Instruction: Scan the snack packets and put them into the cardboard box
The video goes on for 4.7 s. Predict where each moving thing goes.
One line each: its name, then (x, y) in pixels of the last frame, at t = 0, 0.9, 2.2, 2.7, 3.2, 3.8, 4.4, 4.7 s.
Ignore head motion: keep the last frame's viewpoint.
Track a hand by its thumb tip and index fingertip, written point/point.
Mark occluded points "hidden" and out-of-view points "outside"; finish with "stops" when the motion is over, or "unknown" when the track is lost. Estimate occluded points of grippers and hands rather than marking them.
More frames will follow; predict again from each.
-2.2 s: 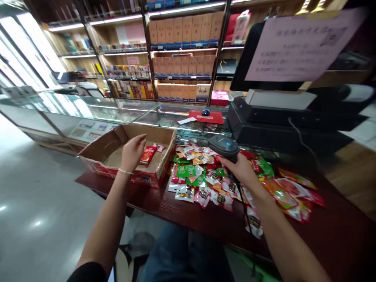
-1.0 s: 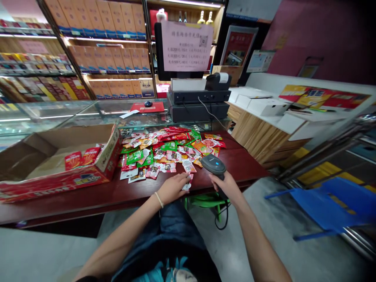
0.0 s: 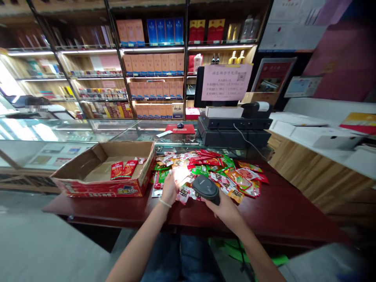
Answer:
black handheld barcode scanner: (206, 189) (191, 176) (256, 203) (217, 189) (208, 187) (190, 178) (201, 179) (230, 188)
small pink-and-white snack packet: (182, 172) (126, 166) (118, 170) (118, 170) (118, 170) hidden hidden hidden
small pink-and-white snack packet: hidden hidden (216, 189) (182, 170) (181, 169) (126, 158) (116, 169) (116, 169)
left hand: (176, 169)/(179, 168) (130, 164)/(132, 158) (219, 193)/(218, 190) (184, 172)/(182, 170) (183, 171)/(180, 170) (123, 159)/(121, 156) (141, 164)/(143, 160) (188, 176)/(189, 172)
right hand: (204, 199)/(205, 189) (187, 185)/(190, 178) (251, 210)/(252, 210) (214, 196)/(215, 186) (206, 196)/(207, 183) (186, 187)/(189, 181) (197, 188)/(200, 188) (225, 196)/(231, 198)

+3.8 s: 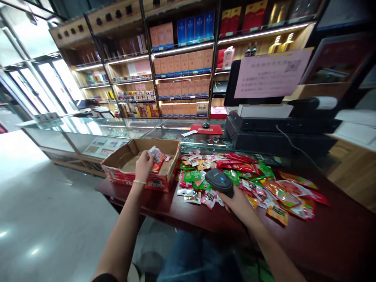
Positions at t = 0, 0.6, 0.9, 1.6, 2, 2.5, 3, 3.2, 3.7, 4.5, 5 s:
black handheld barcode scanner: (220, 183) (233, 186) (272, 202) (355, 245) (306, 220) (238, 190) (236, 186) (235, 184) (216, 182) (225, 186) (227, 186)
small pink-and-white snack packet: (154, 154) (146, 163) stops
small yellow snack packet: (277, 214) (277, 214) (279, 213) (283, 212) (227, 178) (207, 169) (209, 169) (195, 155) (151, 166) stops
left hand: (155, 156)/(153, 153) (171, 161)/(172, 158) (218, 181)/(219, 176) (290, 225)/(292, 228) (225, 175)/(224, 177) (208, 173)/(203, 170) (208, 172)/(205, 169) (190, 161)/(190, 158) (152, 167)/(156, 161) (196, 182)/(200, 173) (191, 176)/(196, 171)
right hand: (216, 192)/(218, 186) (229, 195)/(232, 195) (264, 211)/(272, 214) (346, 254)/(355, 264) (298, 229)/(303, 233) (236, 199)/(237, 191) unknown

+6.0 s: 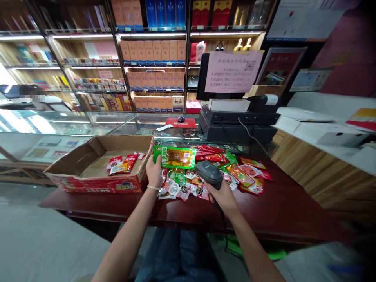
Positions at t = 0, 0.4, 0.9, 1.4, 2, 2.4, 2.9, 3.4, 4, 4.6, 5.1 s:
black handheld barcode scanner: (210, 175) (203, 170) (201, 176) (237, 192) (251, 197) (222, 192) (209, 192) (199, 177) (192, 177) (197, 184) (194, 187)
large green snack packet: (175, 157) (119, 142) (107, 161) stops
small pink-and-white snack packet: (184, 191) (184, 191) (184, 191) (184, 191) (206, 177) (187, 170) (187, 173) (139, 152) (112, 168) stops
left hand: (160, 155)/(161, 154) (106, 146)/(104, 141) (130, 159)/(131, 154) (199, 191)/(203, 184) (209, 182)/(210, 177) (186, 172)/(186, 172) (179, 169)/(186, 168) (142, 154)/(143, 146) (148, 173)/(153, 166) (177, 190)/(172, 176) (168, 182)/(166, 173)
right hand: (203, 182)/(208, 185) (197, 179)/(201, 182) (196, 184)/(201, 185) (231, 200)/(235, 201) (244, 204)/(248, 205) (220, 202)/(221, 191) (207, 202)/(208, 191) (196, 188)/(199, 182) (187, 187)/(192, 186) (193, 194)/(196, 190) (191, 197)/(192, 186)

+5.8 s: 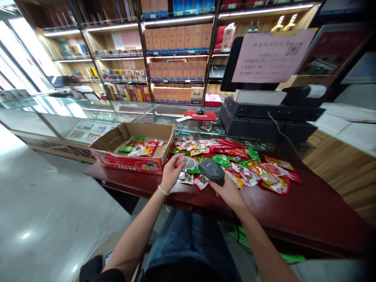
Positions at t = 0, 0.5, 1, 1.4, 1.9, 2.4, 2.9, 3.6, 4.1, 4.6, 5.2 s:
black handheld barcode scanner: (212, 172) (198, 163) (218, 174) (227, 183) (216, 175) (210, 169) (240, 166) (277, 161) (277, 160) (276, 162) (231, 157)
small clear-and-white snack packet: (189, 163) (143, 147) hidden hidden hidden hidden hidden hidden hidden hidden hidden
small pink-and-white snack packet: (201, 182) (201, 182) (201, 182) (200, 179) (193, 158) (195, 151) (134, 130) hidden hidden hidden hidden
long red snack packet: hidden hidden hidden hidden hidden hidden hidden (241, 144) (241, 144) (237, 145) (203, 148)
left hand: (183, 162)/(182, 155) (150, 151)/(152, 146) (203, 183)/(202, 173) (201, 183)/(204, 180) (193, 166)/(194, 156) (197, 160)/(199, 148) (140, 139)/(139, 127) (234, 147)/(238, 143) (234, 148)/(234, 147) (233, 149)/(231, 150) (196, 152)/(195, 151)
right hand: (208, 180)/(210, 170) (196, 171)/(198, 166) (214, 182)/(216, 180) (222, 191)/(225, 190) (212, 186)/(215, 177) (207, 179)/(208, 171) (235, 176)/(237, 172) (271, 167)/(274, 169) (271, 164)/(273, 169) (269, 168)/(271, 172) (228, 163)/(230, 159)

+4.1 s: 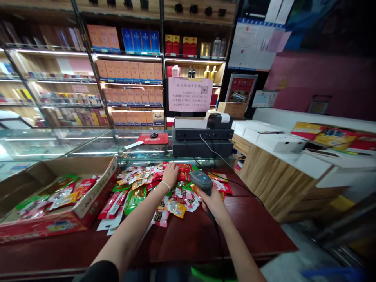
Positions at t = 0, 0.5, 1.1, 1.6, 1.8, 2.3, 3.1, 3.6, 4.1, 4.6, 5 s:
black handheld barcode scanner: (201, 182) (200, 185) (160, 189) (156, 186) (150, 184) (141, 180) (187, 169) (186, 173) (169, 184) (170, 176) (150, 180)
long red snack packet: (179, 168) (175, 170) (145, 179) (141, 176) (115, 162) (75, 187) (52, 201) stops
long red snack packet: hidden hidden hidden hidden hidden hidden (169, 170) (156, 173) (145, 176) (145, 171) (67, 167)
left hand: (178, 172)/(178, 170) (172, 175)/(172, 175) (132, 187)/(136, 185) (123, 185)/(127, 183) (84, 178)/(90, 174) (66, 187)/(72, 183) (164, 177)/(164, 171) (143, 177)/(152, 169) (133, 180)/(140, 173) (132, 173)/(137, 167) (57, 177)/(56, 167)
right hand: (196, 188)/(201, 191) (195, 193)/(199, 195) (156, 198)/(161, 191) (151, 197)/(156, 191) (144, 194)/(150, 190) (134, 191)/(142, 190) (183, 175)/(188, 176) (180, 180)/(183, 186) (165, 192)/(171, 194) (163, 186)/(171, 190) (142, 189)/(152, 190)

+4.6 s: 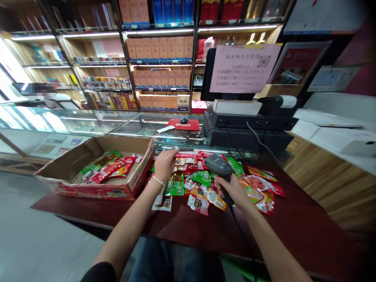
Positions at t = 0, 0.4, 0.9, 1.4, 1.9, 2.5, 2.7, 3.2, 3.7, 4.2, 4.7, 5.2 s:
black handheld barcode scanner: (219, 167) (198, 168) (202, 174) (246, 185) (255, 184) (211, 181) (197, 184) (197, 184) (193, 181) (197, 187) (208, 179) (201, 165)
long red snack packet: (184, 157) (117, 144) (111, 173) (111, 173) (111, 173) (111, 173) (111, 173) (111, 173) hidden hidden hidden hidden
long red snack packet: hidden hidden hidden (212, 158) (212, 158) (177, 164) (179, 165) (179, 164) (124, 148) (106, 172) stops
left hand: (173, 158)/(178, 152) (112, 153)/(110, 144) (143, 161)/(148, 156) (208, 175)/(213, 169) (214, 171)/(220, 166) (178, 172)/(177, 171) (179, 172)/(179, 170) (177, 172)/(178, 167) (116, 162)/(115, 148) (138, 172)/(143, 165) (176, 168)/(181, 163) (176, 163)/(178, 158)
right hand: (213, 176)/(218, 181) (191, 177)/(199, 179) (196, 183)/(203, 183) (238, 190)/(244, 194) (248, 191)/(251, 196) (206, 190)/(211, 187) (193, 193)/(197, 184) (190, 195)/(196, 186) (186, 192)/(192, 188) (189, 198)/(196, 194) (201, 187)/(207, 187) (195, 171)/(199, 169)

